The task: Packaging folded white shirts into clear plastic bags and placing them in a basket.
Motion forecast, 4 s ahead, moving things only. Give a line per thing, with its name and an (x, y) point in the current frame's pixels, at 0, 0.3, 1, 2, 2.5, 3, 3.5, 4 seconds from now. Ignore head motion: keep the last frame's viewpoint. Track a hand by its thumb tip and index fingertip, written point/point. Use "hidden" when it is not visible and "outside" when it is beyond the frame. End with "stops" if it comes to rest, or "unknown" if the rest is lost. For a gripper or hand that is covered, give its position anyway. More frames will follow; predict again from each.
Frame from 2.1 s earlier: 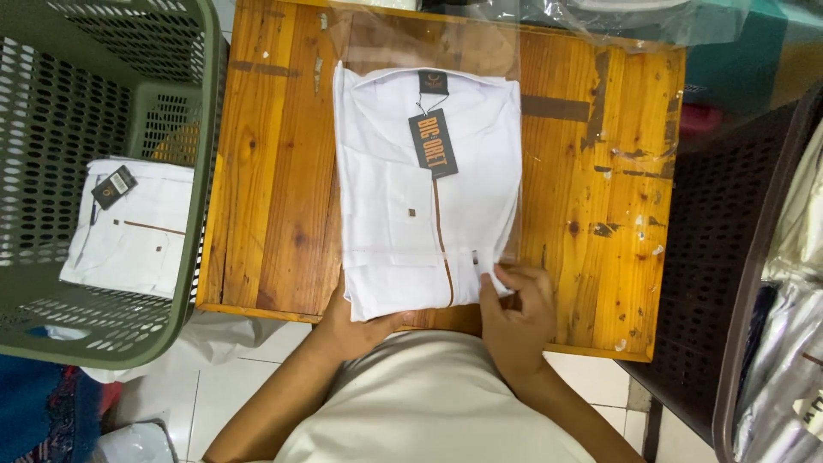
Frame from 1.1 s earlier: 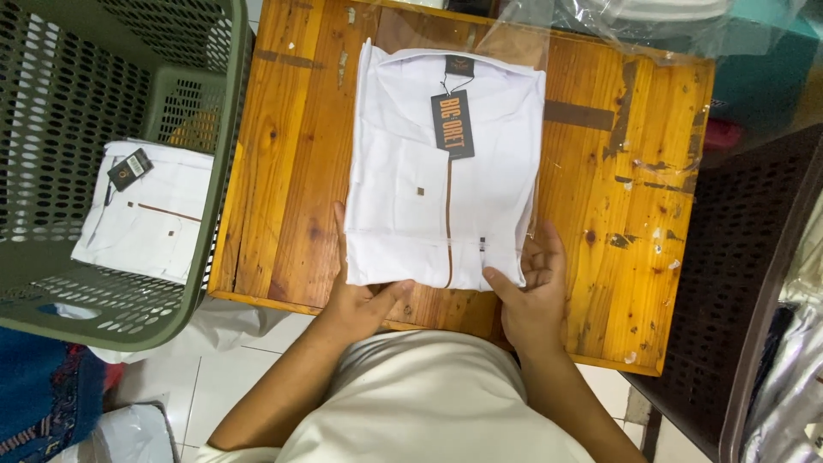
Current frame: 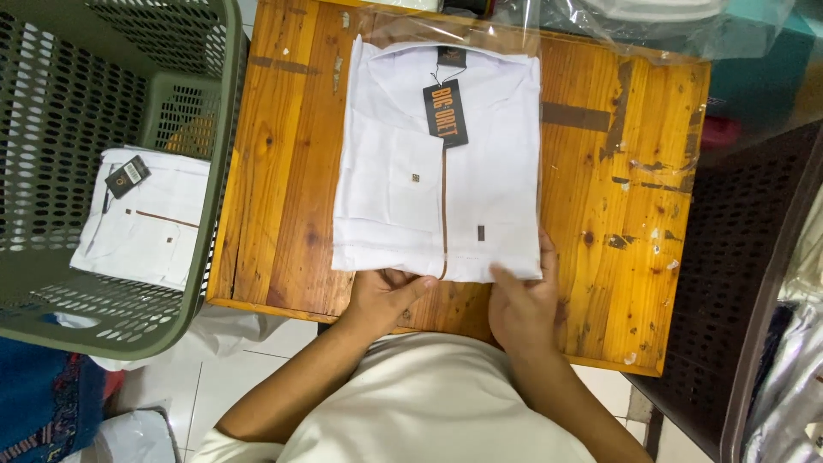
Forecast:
folded white shirt with black tag: (438, 163) (441, 160) (434, 150) (444, 143) (440, 147) stops
clear plastic bag: (440, 139) (441, 138) (434, 152) (444, 159) (440, 163) stops
left hand: (431, 291)/(423, 281) (426, 274)/(410, 288) (420, 257)/(410, 274) (428, 249)/(416, 272) (386, 280)/(336, 227) (400, 200)/(388, 148) (426, 210)/(392, 144) (411, 163)/(373, 109)
right hand: (493, 260)/(530, 227) (486, 274)/(507, 239) (489, 251)/(512, 241) (499, 246)/(512, 235) (522, 260)/(552, 234) (498, 214)/(499, 169) (457, 222)/(475, 171) (453, 178)/(477, 127)

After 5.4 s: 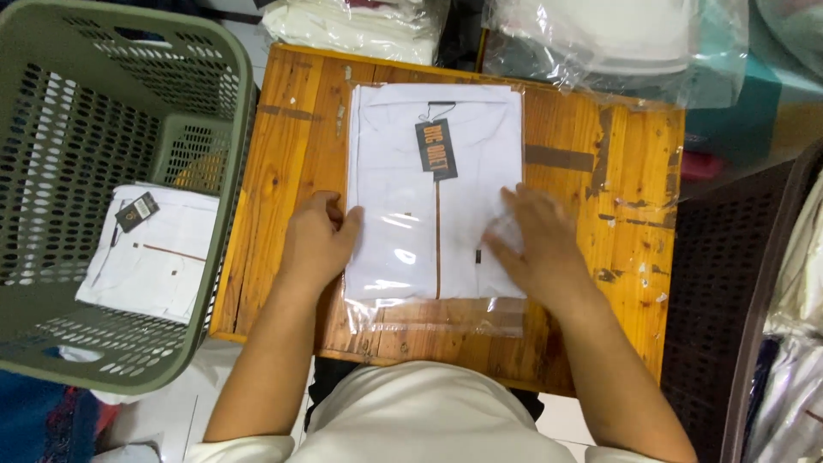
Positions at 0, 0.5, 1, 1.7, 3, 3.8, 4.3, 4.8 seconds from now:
folded white shirt with black tag: (435, 193) (427, 212) (445, 212) (430, 228) (431, 232) (411, 232) (402, 232) (400, 228)
clear plastic bag: (435, 208) (433, 231) (462, 216) (445, 231) (446, 235) (419, 238) (411, 236) (409, 234)
left hand: (363, 217)/(340, 198) (364, 232)/(365, 211) (330, 197)/(281, 142) (491, 283)/(489, 209) (486, 297)/(497, 210) (479, 327)/(469, 325) (456, 330)/(453, 338) (455, 336)/(449, 342)
right hand: (489, 240)/(504, 195) (442, 315)/(441, 270) (562, 247)/(560, 225) (535, 249)/(547, 236) (531, 258)/(546, 240) (486, 314)/(491, 276) (457, 336)/(444, 261) (449, 334)/(426, 263)

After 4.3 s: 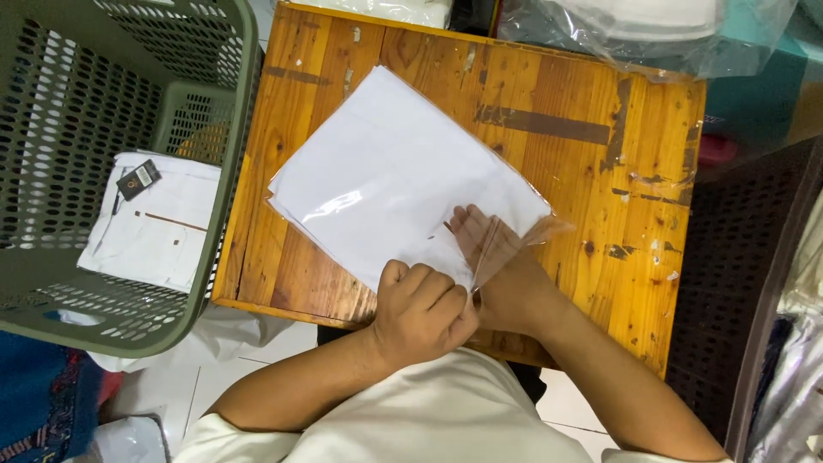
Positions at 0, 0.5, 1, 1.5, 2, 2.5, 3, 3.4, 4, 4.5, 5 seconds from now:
folded white shirt with black tag: (409, 195) (408, 191) (409, 192) (412, 193) (412, 190) (417, 184) (415, 188) (411, 189) (416, 234) (443, 232) (456, 238)
clear plastic bag: (418, 201) (416, 197) (417, 199) (421, 201) (421, 199) (428, 192) (426, 196) (423, 197) (429, 229) (444, 221) (457, 227)
left hand: (463, 293)/(460, 301) (462, 298)/(455, 306) (466, 295)/(458, 306) (467, 293)/(460, 300) (469, 290)/(463, 294) (502, 284)/(496, 272) (493, 297)/(511, 224) (492, 296)/(517, 228) (511, 215)/(508, 175) (477, 132)/(440, 116) (378, 131)/(365, 119)
right hand: (462, 306)/(451, 229) (454, 303)/(432, 231) (467, 319)/(476, 274) (474, 270)/(464, 255) (490, 275)/(493, 273) (612, 265)/(625, 248) (518, 256)/(555, 222) (520, 259)/(550, 216) (554, 218)/(575, 207) (547, 154)/(567, 144) (540, 122)/(543, 121)

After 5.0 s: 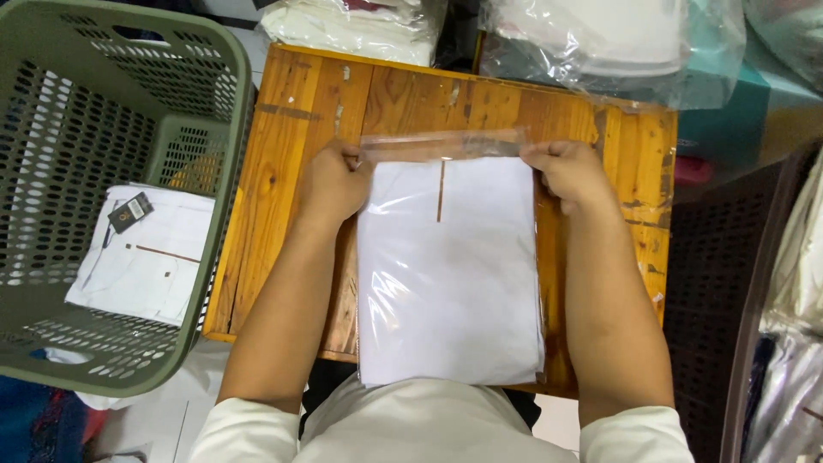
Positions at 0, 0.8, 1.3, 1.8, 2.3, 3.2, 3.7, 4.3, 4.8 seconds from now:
folded white shirt with black tag: (449, 268) (465, 271) (467, 272) (463, 272) (464, 269) (458, 265) (454, 270) stops
clear plastic bag: (449, 257) (467, 262) (468, 262) (464, 263) (465, 260) (460, 257) (457, 261) stops
left hand: (371, 167)/(358, 156) (402, 143)/(408, 143) (412, 133)/(408, 127) (408, 152)/(410, 143) (408, 149)/(414, 140) (396, 144)/(402, 115) (399, 141)/(405, 107) stops
right hand: (524, 156)/(527, 154) (563, 175)/(563, 175) (565, 183)/(570, 160) (562, 181)/(563, 155) (494, 160)/(491, 129) (405, 142)/(403, 128) (409, 130)/(407, 131) (417, 118)/(413, 125) (464, 94)/(458, 96)

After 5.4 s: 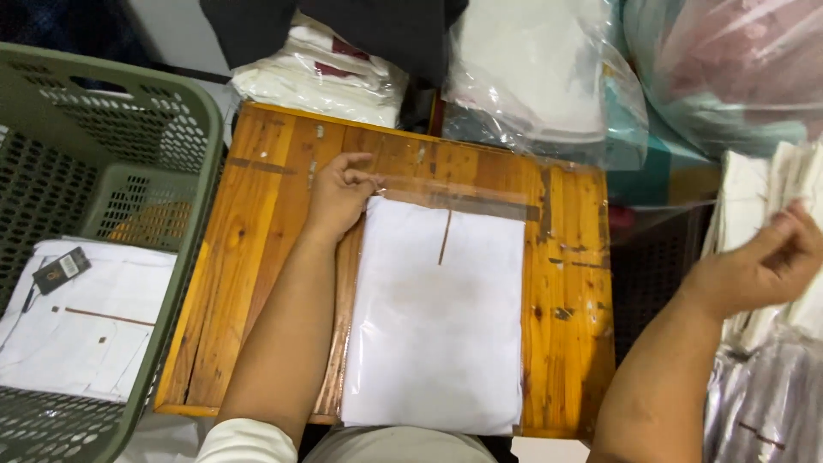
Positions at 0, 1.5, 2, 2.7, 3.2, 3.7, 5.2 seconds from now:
clear plastic bag: (438, 305) (441, 311) (440, 309) (436, 308) (438, 317) stops
left hand: (372, 185)/(374, 160) (369, 187)/(369, 152) (419, 204)/(423, 181) (408, 200)/(406, 198) (407, 206)/(402, 211) (377, 207)/(385, 205) (357, 244)/(371, 230)
right hand: (785, 221)/(776, 216) (443, 212)/(443, 182) (461, 217)/(458, 202) (473, 207)/(474, 204) (501, 216)/(498, 210) (507, 223)/(504, 223) (519, 268)/(504, 242)

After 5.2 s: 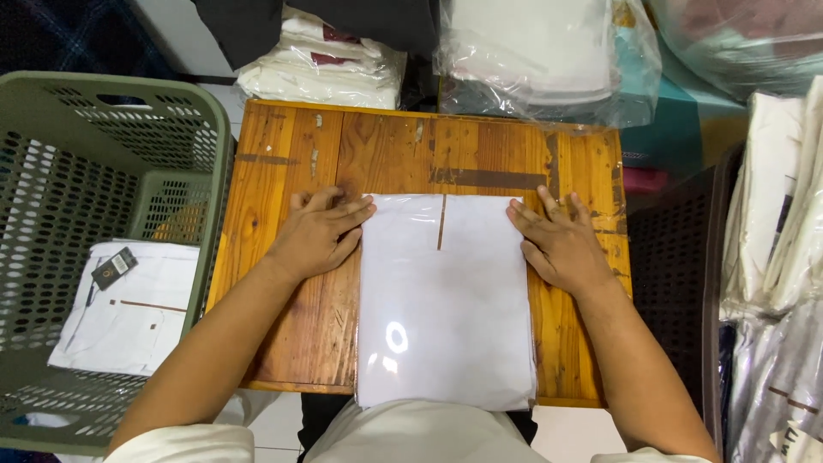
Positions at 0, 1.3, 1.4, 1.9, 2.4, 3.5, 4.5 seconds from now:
folded white shirt with black tag: (445, 298) (442, 298) (442, 297) (441, 298) (434, 273) (404, 257) (82, 252)
clear plastic bag: (445, 298) (442, 298) (442, 297) (441, 298) (434, 273) (404, 257) (82, 252)
left hand: (357, 226)/(371, 212) (431, 238)/(427, 204) (437, 240)/(438, 201) (408, 202)/(401, 184) (404, 177)/(397, 168) (338, 298)/(303, 273) (57, 345)/(43, 337)
right hand: (524, 239)/(508, 214) (458, 231)/(460, 190) (443, 235)/(440, 194) (448, 233)/(448, 209) (439, 336)/(439, 322) (472, 273)/(483, 255) (176, 182)/(160, 170)

